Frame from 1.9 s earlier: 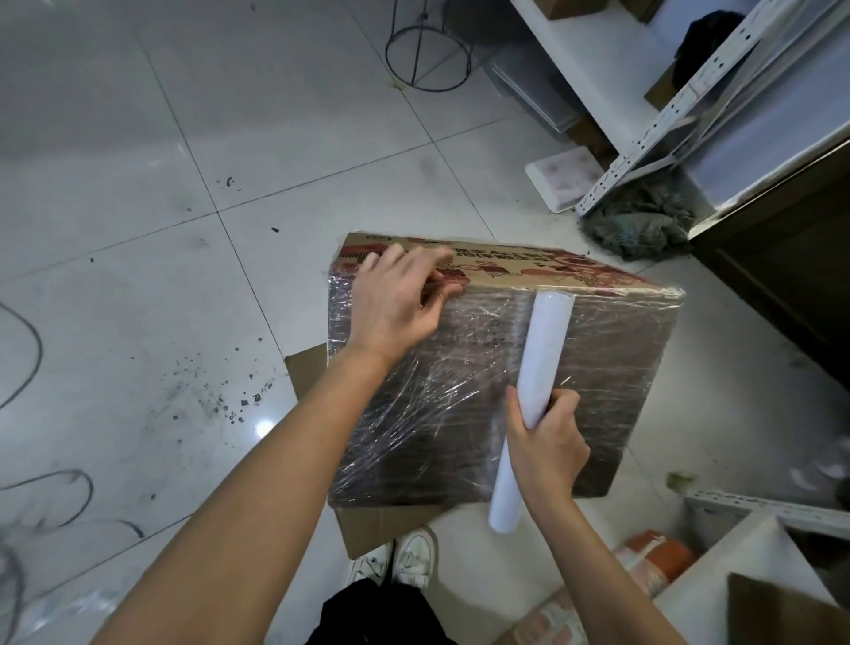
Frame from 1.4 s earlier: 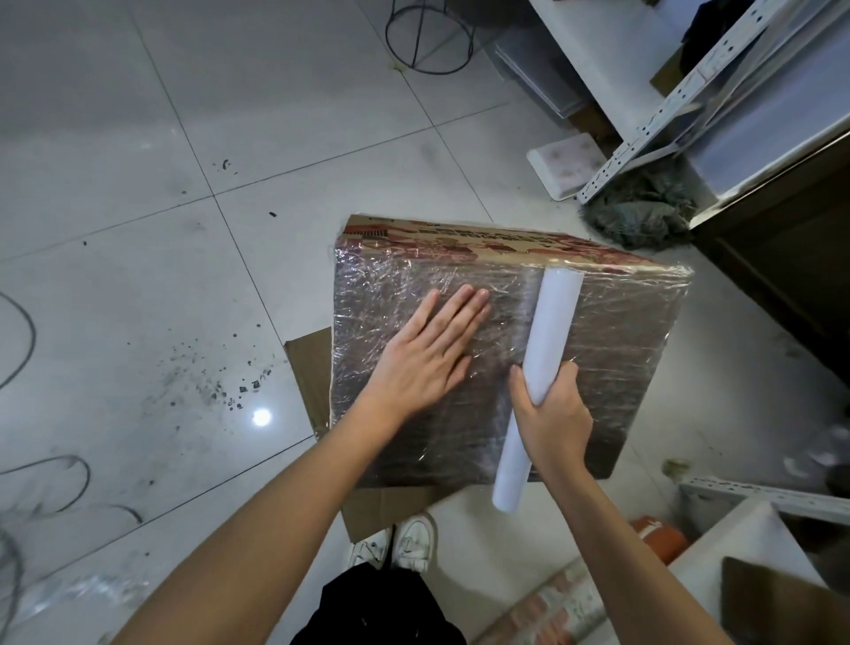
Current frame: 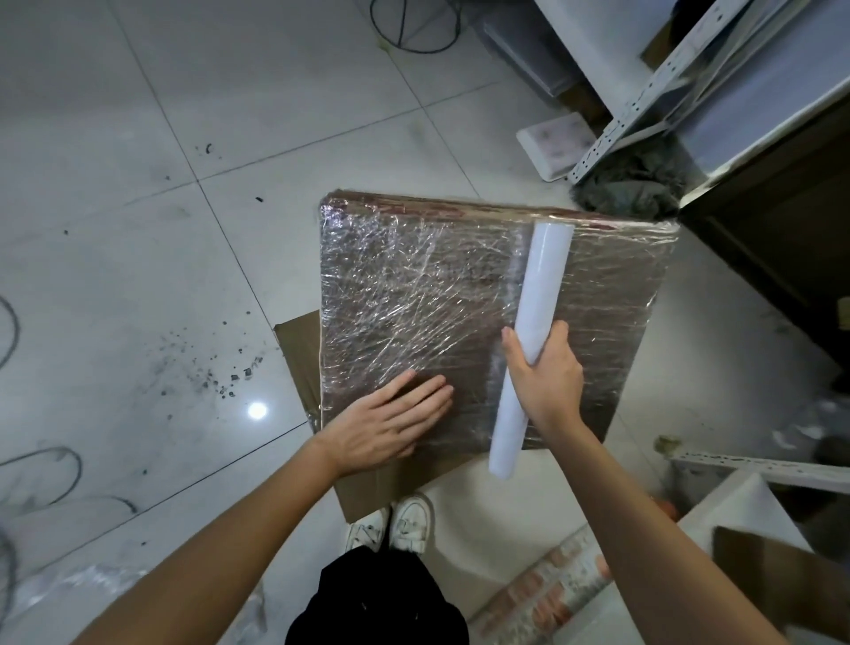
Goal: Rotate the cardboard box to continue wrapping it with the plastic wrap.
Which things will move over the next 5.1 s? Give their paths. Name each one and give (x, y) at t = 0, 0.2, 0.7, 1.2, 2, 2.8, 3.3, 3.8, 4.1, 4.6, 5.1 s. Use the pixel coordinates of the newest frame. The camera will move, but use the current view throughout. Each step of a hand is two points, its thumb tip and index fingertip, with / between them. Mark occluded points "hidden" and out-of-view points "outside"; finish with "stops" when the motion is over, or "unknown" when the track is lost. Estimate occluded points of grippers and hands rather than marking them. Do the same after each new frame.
cardboard box covered in plastic film: (483, 326) (478, 331) (472, 333) (475, 335) (473, 324) (479, 321) (473, 319) (468, 278) (464, 272) (459, 273) (453, 271)
white roll of plastic wrap: (529, 350) (529, 358) (552, 372) (580, 374) (603, 347) (603, 350) (606, 344) (592, 293) (600, 273) (612, 274) (611, 265)
left hand: (421, 424)/(448, 386) (442, 366)/(463, 323) (443, 368)/(463, 322) (442, 371)/(461, 326) (437, 349)/(458, 305) (487, 390)/(503, 341) (495, 386)/(499, 335) (496, 339)/(496, 290) (504, 309)/(509, 261) (506, 313)/(513, 264) (519, 339)/(533, 292)
right hand: (503, 330)/(532, 336) (503, 339)/(528, 341) (514, 351)/(546, 342) (543, 374)/(564, 355) (586, 343)/(604, 349) (576, 341)/(612, 346) (578, 344)/(611, 346) (567, 294)/(599, 293) (573, 269)/(597, 270) (589, 272)/(604, 276) (597, 264)/(606, 269)

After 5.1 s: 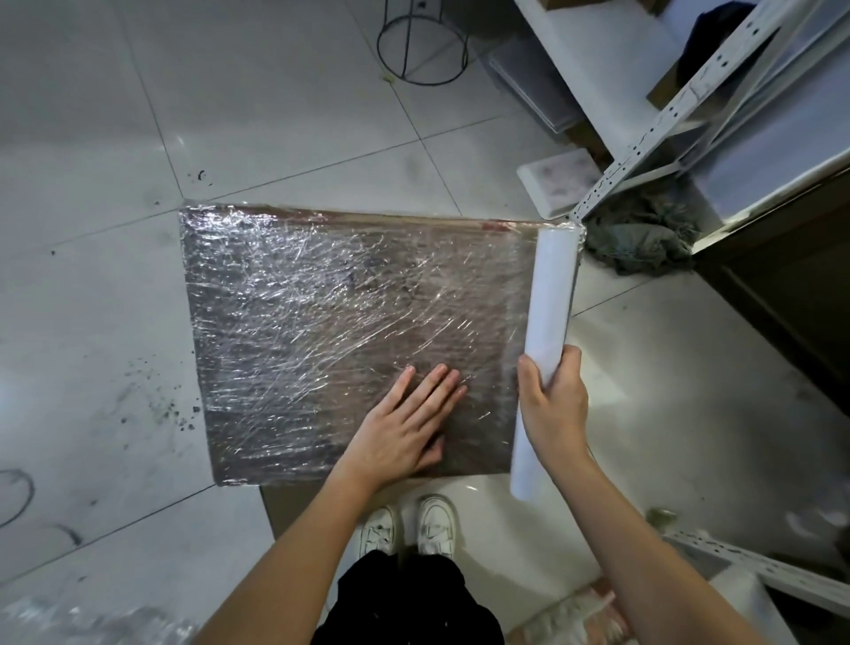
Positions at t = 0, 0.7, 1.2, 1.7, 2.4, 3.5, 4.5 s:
white roll of plastic wrap: (542, 359) (541, 349) (544, 358) (568, 360) (576, 354) (576, 350) (603, 342)
left hand: (443, 428)/(458, 377) (438, 411)/(439, 365) (457, 377)/(459, 319) (456, 377)/(460, 319) (464, 348)/(469, 295) (549, 215)/(542, 202) (543, 218)/(530, 211)
right hand: (524, 358)/(540, 361) (525, 347)/(541, 352) (522, 360)/(542, 350) (540, 344)/(573, 352) (556, 346)/(578, 357) (561, 339)/(569, 347) (600, 309)/(581, 329)

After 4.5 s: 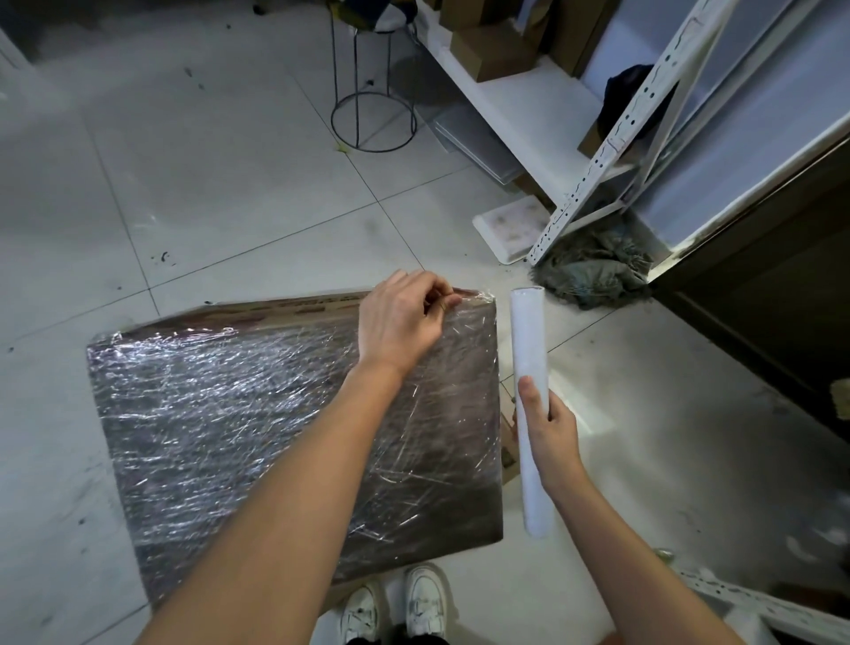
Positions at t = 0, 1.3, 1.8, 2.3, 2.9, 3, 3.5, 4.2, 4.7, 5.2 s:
cardboard box covered in plastic film: (305, 439) (310, 446) (314, 454) (313, 440) (302, 452) (300, 455) (291, 447) (351, 411) (348, 426) (368, 410)
white roll of plastic wrap: (533, 410) (518, 405) (518, 409) (517, 402) (514, 409) (514, 411) (514, 411) (512, 387) (510, 392) (528, 343)
left hand: (456, 298)/(444, 293) (464, 525)/(489, 477) (400, 534)/(410, 480) (421, 558)/(443, 510) (488, 341)/(446, 298) (495, 344)/(447, 310) (488, 323)/(458, 300) (496, 308)/(446, 282) (483, 320)/(438, 298) (484, 271)/(424, 251)
right hand: (522, 379)/(514, 396) (505, 376)/(501, 382) (508, 381)/(503, 386) (504, 374)/(499, 379) (505, 377)/(495, 390) (501, 377)/(495, 391) (504, 380)/(495, 395) (495, 371)/(489, 367) (494, 382)/(485, 380) (497, 337)/(512, 334)

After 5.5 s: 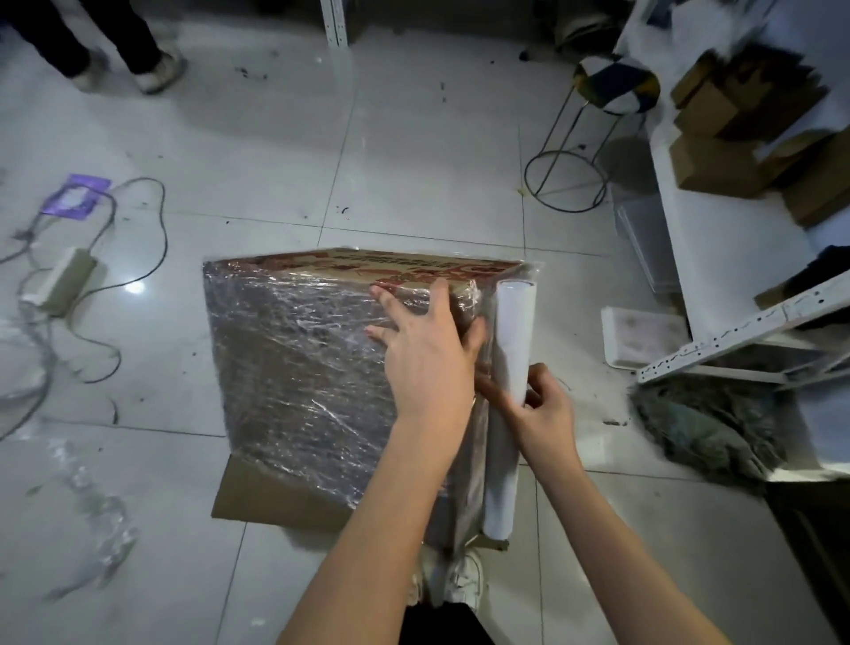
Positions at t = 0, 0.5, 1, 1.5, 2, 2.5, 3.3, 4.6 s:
cardboard box covered in plastic film: (365, 386) (375, 389) (370, 390) (358, 388) (343, 386) (336, 391) stops
white roll of plastic wrap: (506, 406) (476, 383) (454, 386) (441, 381) (430, 363) (428, 377) (417, 376) (419, 362)
left hand: (477, 312)/(439, 276) (417, 287)/(377, 251) (365, 289)/(325, 249) (338, 282)/(299, 241) (289, 288)/(259, 251) (275, 307)/(206, 279) (360, 344)/(292, 287) (317, 370)/(252, 308)
right hand: (476, 384)/(505, 387) (443, 356)/(463, 341) (397, 357)/(445, 339) (408, 357)/(427, 338) (407, 332)/(418, 329) (398, 353)/(424, 331) (370, 356)/(403, 349) (375, 361)/(421, 350)

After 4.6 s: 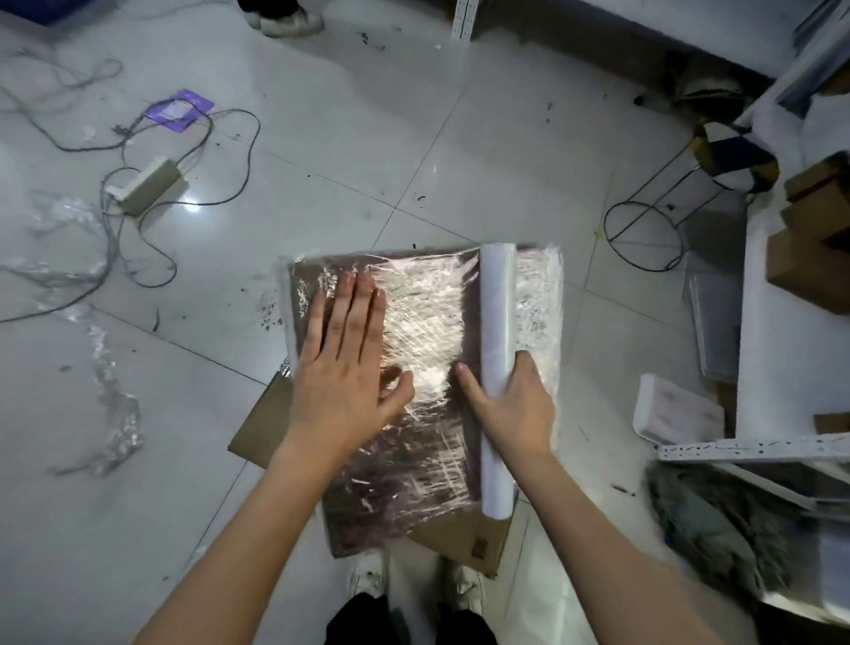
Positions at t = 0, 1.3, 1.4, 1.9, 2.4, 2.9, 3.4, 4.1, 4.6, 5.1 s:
cardboard box covered in plastic film: (418, 386) (408, 427) (408, 426) (409, 414) (406, 412) (402, 418) (397, 411) (402, 412) (394, 414) (400, 420)
white roll of plastic wrap: (498, 379) (486, 394) (486, 394) (483, 392) (483, 395) (496, 399) (506, 379) (515, 373) (517, 369) (542, 360)
left hand: (408, 357)/(371, 279) (426, 457)/(399, 409) (431, 490)/(410, 443) (437, 525)/(447, 476) (446, 474)/(436, 424) (445, 479)/(435, 428) (448, 473)/(432, 420) (488, 473)/(484, 421) (489, 453)/(479, 408) (502, 462)/(491, 410)
right hand: (457, 365)/(501, 367) (451, 394)/(480, 382) (451, 393)/(483, 384) (446, 388)/(481, 380) (445, 389)/(468, 380) (468, 396)/(489, 389) (492, 390)/(508, 378) (487, 370)/(517, 364) (495, 380)/(517, 365) (514, 367)/(544, 345)

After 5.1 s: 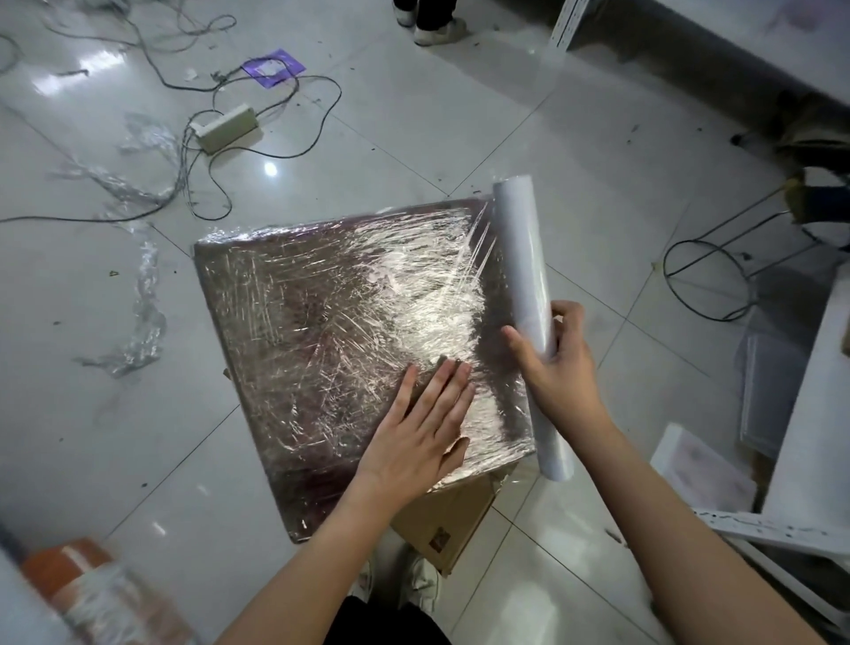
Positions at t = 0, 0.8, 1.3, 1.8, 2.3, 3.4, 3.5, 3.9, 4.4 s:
cardboard box covered in plastic film: (372, 359) (375, 347) (377, 355) (382, 348) (385, 342) (384, 339) (392, 342) (408, 366) (397, 363)
white roll of plastic wrap: (534, 328) (534, 320) (545, 320) (547, 313) (547, 309) (541, 306) (541, 308) (541, 322) (539, 311)
left hand: (468, 432)/(468, 372) (447, 353)/(436, 292) (439, 346)/(429, 286) (455, 316)/(434, 271) (478, 273)/(464, 208) (524, 251)/(508, 186) (529, 246)/(512, 188) (537, 315)/(516, 266) (538, 393)/(528, 346)
right hand: (501, 329)/(541, 315) (493, 312)/(538, 324) (527, 314)/(548, 318) (525, 292)/(537, 314) (534, 297)/(546, 309) (539, 287)/(534, 307) (540, 287)/(534, 308) (544, 305)/(528, 322) (540, 291)/(526, 317)

